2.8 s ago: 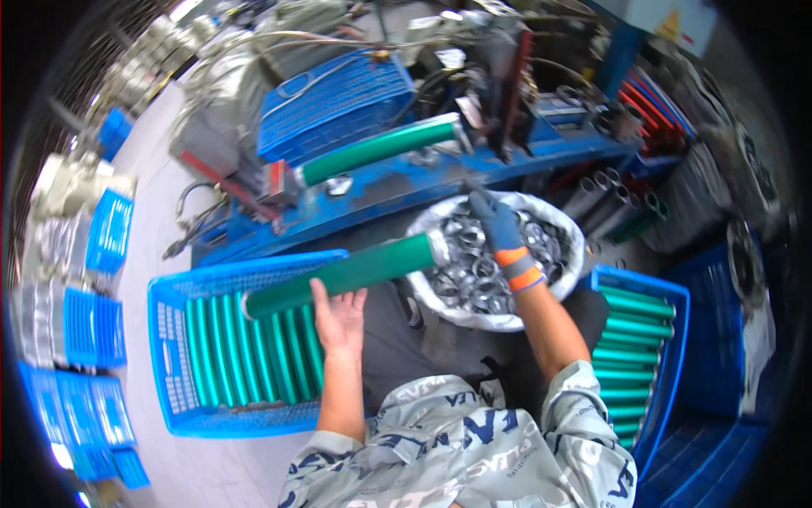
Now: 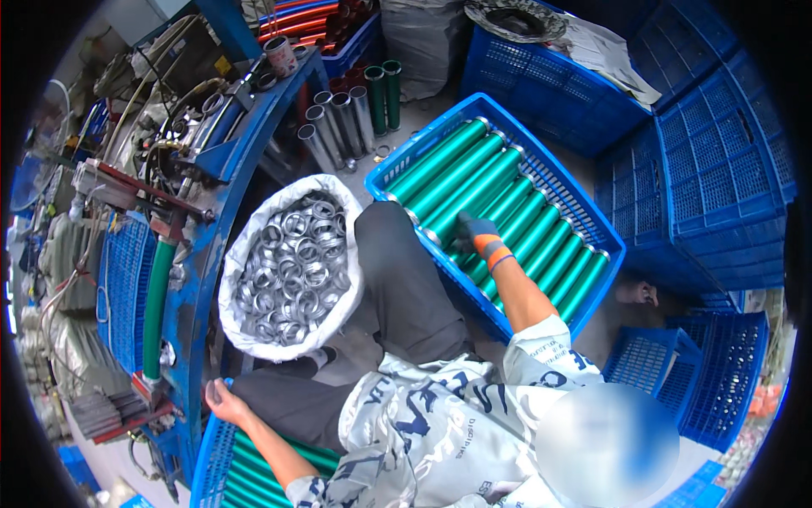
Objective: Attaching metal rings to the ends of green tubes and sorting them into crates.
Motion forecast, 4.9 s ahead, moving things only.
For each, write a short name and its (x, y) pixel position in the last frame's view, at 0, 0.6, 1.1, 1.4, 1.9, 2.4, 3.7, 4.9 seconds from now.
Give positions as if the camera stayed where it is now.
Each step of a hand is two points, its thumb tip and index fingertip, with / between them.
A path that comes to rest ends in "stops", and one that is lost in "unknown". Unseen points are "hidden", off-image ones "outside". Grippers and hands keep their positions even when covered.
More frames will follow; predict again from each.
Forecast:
green metal tube: (473, 196) (451, 197) hidden hidden hidden hidden hidden hidden
left hand: (218, 379)/(215, 380) (365, 343)/(358, 335) (377, 389)/(376, 389) (329, 426)/(331, 414) (267, 458)/(278, 443) (272, 461)/(259, 433) (287, 429)/(281, 414) (302, 452)/(294, 459)
right hand: (458, 220)/(467, 230) (339, 244)/(286, 269) (293, 292)/(241, 336) (295, 319)/(243, 375) (288, 431)/(305, 473) (269, 453)/outside (289, 394)/(256, 410) (259, 296)/(246, 285)

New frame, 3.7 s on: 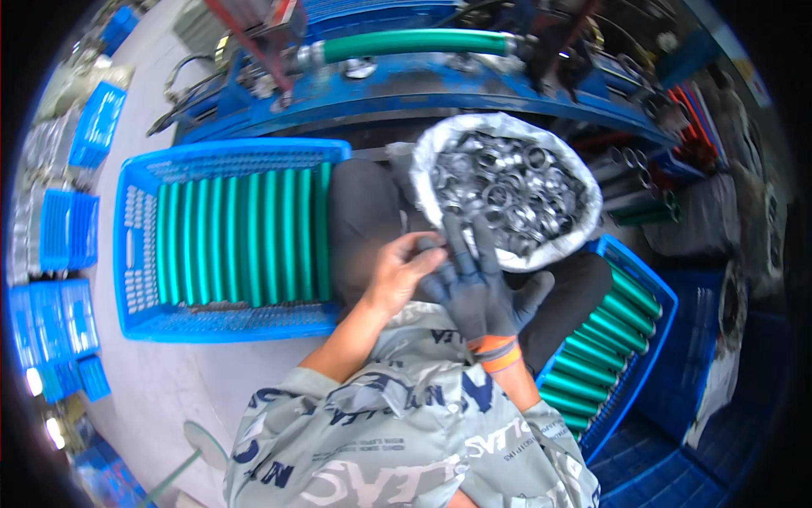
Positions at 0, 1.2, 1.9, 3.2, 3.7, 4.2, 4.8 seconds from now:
green metal tube: hidden (304, 207) (415, 236) (334, 194) (395, 219) (391, 220) (362, 181)
silver metal ring: hidden hidden (529, 216) (180, 118) (243, 220) (239, 216) (245, 213)
silver metal ring: hidden hidden hidden hidden (521, 228) (518, 233) (457, 164)
left hand: (442, 257)/(445, 240) (323, 249)/(305, 240) (379, 253)/(392, 214) (383, 226)/(366, 182) (359, 217)/(375, 201) (363, 220)/(374, 202) (308, 193)/(334, 181)
right hand: (548, 272)/(476, 219) (503, 163)/(509, 146) (535, 203)/(526, 179) (507, 226)/(507, 204) (524, 223)/(521, 194) (514, 251)/(523, 202) (506, 115)/(512, 91)

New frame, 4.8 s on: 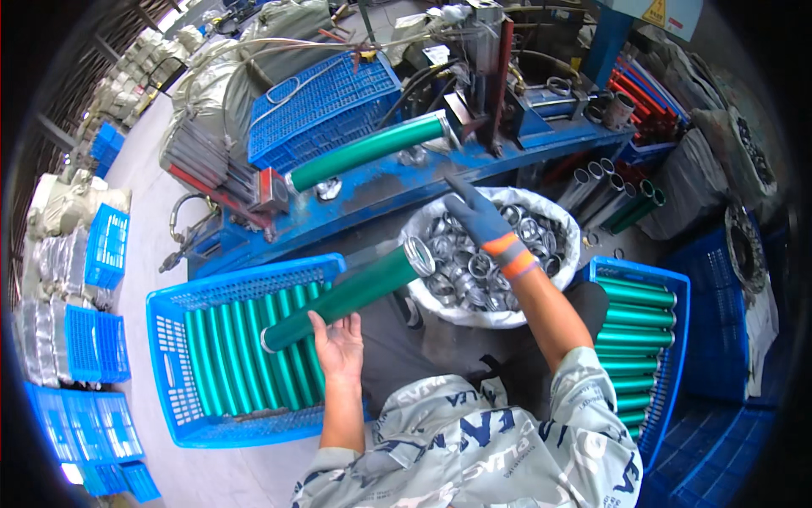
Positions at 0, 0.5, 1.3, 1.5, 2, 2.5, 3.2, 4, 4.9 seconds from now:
green metal tube: (367, 150) (357, 146) (500, 190) (500, 193) (527, 188) (555, 187) (546, 186) (687, 359) (646, 353)
green metal tube: (349, 295) (308, 272) (302, 246) (312, 235) (373, 214) (403, 174) (367, 142) (384, 150) (384, 150)
silver metal ring: (266, 339) (250, 329) (264, 309) (268, 304) (280, 289) (291, 205) (284, 179) (302, 184) (302, 184)
silver metal ring: (420, 257) (338, 221) (301, 172) (343, 156) (499, 149) (520, 148) (448, 114) hidden (471, 132)
left hand: (310, 315)/(328, 300) (287, 302)/(304, 289) (284, 289)/(313, 269) (283, 285)/(308, 265) (308, 246)/(325, 236) (357, 180)/(364, 182) (352, 139)/(362, 150) (334, 341)/(318, 342) (302, 363)/(272, 365)
right hand: (444, 201)/(445, 174) (400, 150)/(389, 116) (505, 259)/(516, 224) (505, 259)/(518, 225) (517, 255)/(534, 226) (530, 249)/(545, 225) (527, 251)/(540, 230) (663, 365)/(663, 365) (605, 289)/(612, 282)

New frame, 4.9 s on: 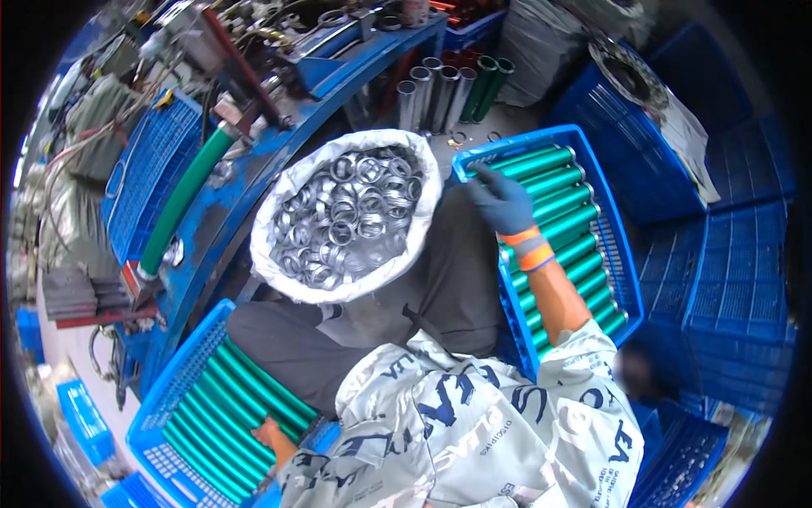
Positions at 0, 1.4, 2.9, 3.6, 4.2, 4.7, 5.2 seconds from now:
green metal tube: (244, 404) (268, 331) (271, 344) (244, 353) (239, 352) (247, 332) (181, 353)
silver metal ring: (230, 131) (230, 131) (230, 131) (230, 131) (230, 131) (230, 131) (208, 142)
silver metal ring: hidden (353, 238) (335, 263) (179, 404) (190, 421) (206, 396) (147, 385)
silver metal ring: hidden hidden hidden (361, 213) (336, 264) (319, 261) hidden
left hand: (270, 407)/(251, 424) (267, 370)/(249, 329) (285, 366)/(265, 331) (234, 363)/(238, 340) (239, 362)/(241, 341) (230, 356)/(239, 329) (225, 325)/(227, 313)
right hand: (478, 190)/(485, 178) (373, 247)/(357, 214) (360, 227)/(342, 204) (358, 226)/(352, 228) (344, 268)/(324, 239) (347, 251)/(328, 222) (221, 183)/(210, 152)

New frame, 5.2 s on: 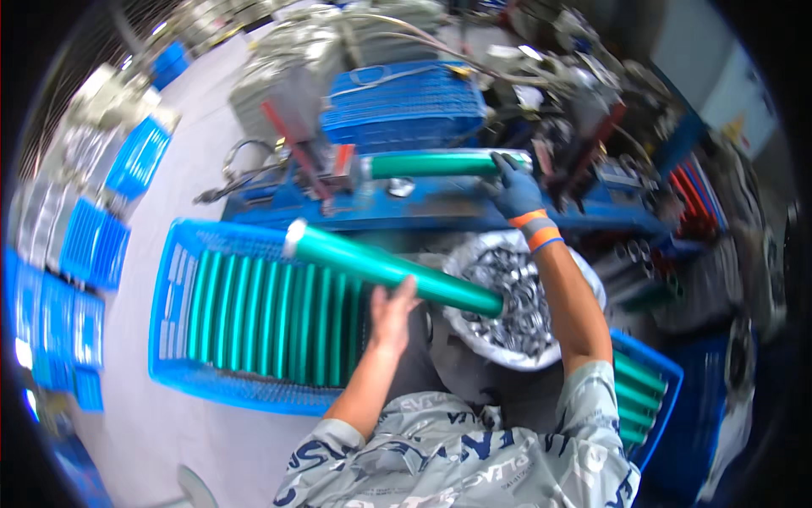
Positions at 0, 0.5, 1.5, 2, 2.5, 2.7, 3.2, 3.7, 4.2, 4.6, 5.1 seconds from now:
green metal tube: (444, 164) (448, 134) (651, 342) (657, 345) (627, 441) (609, 459) (607, 445) hidden hidden hidden hidden
green metal tube: (396, 272) (373, 252) (447, 163) stops
green metal tube: hidden hidden hidden hidden hidden hidden hidden hidden (306, 331) (300, 298) (432, 270)
silver metal ring: (367, 168) (355, 80) (715, 278) (719, 284) (683, 443) (656, 469) (651, 453) hidden hidden hidden hidden
silver metal ring: (525, 163) (548, 239) (569, 396) (576, 401) (570, 433) (561, 444) (562, 430) hidden hidden hidden hidden
silver metal ring: (294, 239) (314, 217) (358, 168) (354, 168) (363, 167) stops
left hand: (408, 279)/(410, 271) (420, 270)/(409, 258) (442, 150)/(444, 163) (438, 150)/(442, 166) (421, 162)/(426, 172) (414, 201)/(413, 199) (334, 281)/(328, 281) (343, 335)/(343, 338) (324, 346)/(298, 341) (336, 330)/(318, 331) (417, 317)/(397, 280)
right hand: (488, 187)/(498, 158) (497, 196)/(507, 163) (615, 377)/(615, 355) (627, 378)/(623, 368) (610, 439)/(607, 443) (600, 450)/(588, 459) (588, 441)/(574, 449) (539, 324)/(548, 305) (533, 327)/(541, 317) (538, 327)/(545, 304) (541, 328)/(542, 318)

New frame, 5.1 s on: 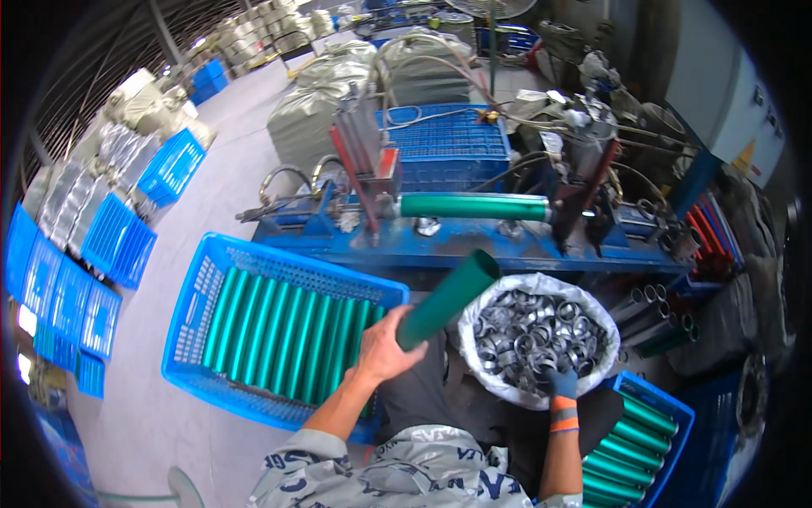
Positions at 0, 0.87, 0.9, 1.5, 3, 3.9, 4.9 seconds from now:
green metal tube: (444, 302) (459, 362) (455, 364) (444, 371) (436, 354) (433, 344) (410, 309)
silver metal ring: hidden (536, 372) (538, 373) (535, 377) (322, 318) (323, 316) (314, 313)
silver metal ring: hidden (546, 399) (547, 400) (545, 406) (531, 374) (527, 356) (492, 299)
left hand: (426, 343)/(412, 309) (434, 377)/(452, 347) (433, 376)/(451, 347) (424, 383)/(449, 354) (412, 347)/(421, 337) (405, 339)/(417, 330) (376, 308)/(394, 302)
right hand: (547, 368)/(549, 358) (531, 389)/(542, 353) (529, 393)/(543, 354) (540, 390)/(538, 355) (531, 386)/(536, 350) (516, 359)/(532, 317) (509, 223)/(519, 198)

